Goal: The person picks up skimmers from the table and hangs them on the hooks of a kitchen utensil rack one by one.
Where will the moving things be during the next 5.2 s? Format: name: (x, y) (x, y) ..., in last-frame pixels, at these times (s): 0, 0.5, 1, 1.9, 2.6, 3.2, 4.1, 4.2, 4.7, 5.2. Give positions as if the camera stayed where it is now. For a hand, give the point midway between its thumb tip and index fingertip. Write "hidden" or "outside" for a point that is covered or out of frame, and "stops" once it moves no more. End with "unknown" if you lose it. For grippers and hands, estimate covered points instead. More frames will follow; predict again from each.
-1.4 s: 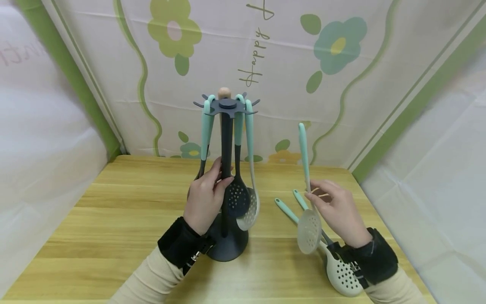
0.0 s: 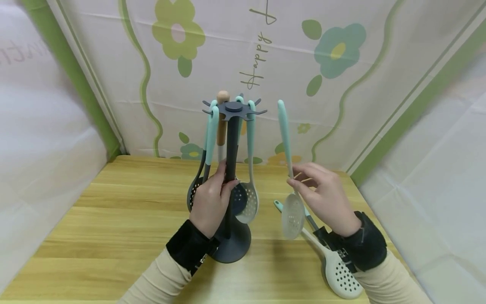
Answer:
small white skimmer with mint handle: (291, 171) (285, 169) (281, 171) (263, 173) (259, 174) stops
left hand: (234, 171) (231, 171) (230, 179) stops
right hand: (290, 177) (285, 178) (280, 180) (261, 184) (256, 190) (259, 192) (277, 204) (280, 206) (295, 218) (302, 226)

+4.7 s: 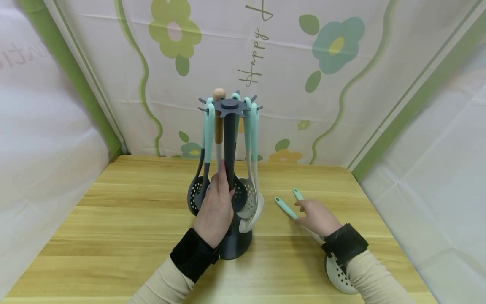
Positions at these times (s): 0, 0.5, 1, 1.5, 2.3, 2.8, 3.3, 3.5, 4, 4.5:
large white skimmer with mint handle: (315, 236) (315, 236) (315, 236) (313, 235) (312, 230) (305, 221) (300, 215) (298, 213) (294, 207) (290, 195)
right hand: (295, 215) (302, 223) (304, 229) (306, 231) (301, 222) (295, 215) (292, 208) (291, 206) (290, 202) (289, 194)

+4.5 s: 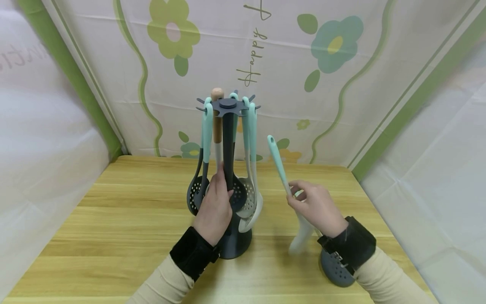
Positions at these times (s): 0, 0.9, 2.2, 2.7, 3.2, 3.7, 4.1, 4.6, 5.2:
large white skimmer with mint handle: (289, 194) (290, 184) (281, 176) (277, 177) (271, 177) (262, 178) (260, 178) (258, 177) (256, 176)
right hand: (288, 193) (290, 186) (281, 181) (276, 181) (270, 181) (261, 182) (259, 180) (258, 181) (266, 184)

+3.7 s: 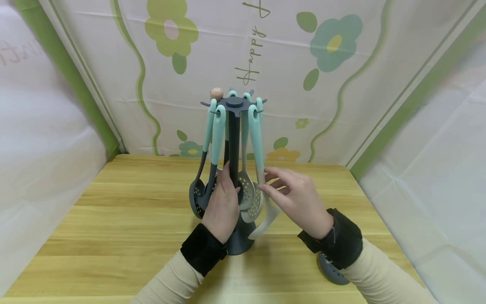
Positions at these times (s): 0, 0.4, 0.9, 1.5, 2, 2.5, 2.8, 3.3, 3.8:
right hand: (260, 181) (257, 180) (257, 180) (265, 184) (276, 182) (287, 186) (293, 190) (300, 195) (306, 203)

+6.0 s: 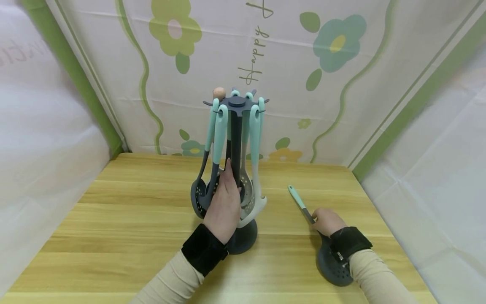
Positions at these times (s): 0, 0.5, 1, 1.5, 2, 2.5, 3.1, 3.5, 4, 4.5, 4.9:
dark gray skimmer with mint handle: (319, 231) (318, 228) (312, 218) (305, 209) (301, 202) (299, 196) (297, 190) (294, 187) (287, 188) (283, 188) (274, 189)
right hand: (313, 226) (314, 222) (308, 213) (303, 208) (301, 202) (299, 198) (295, 196) (292, 195) (286, 200) (281, 204) (273, 206)

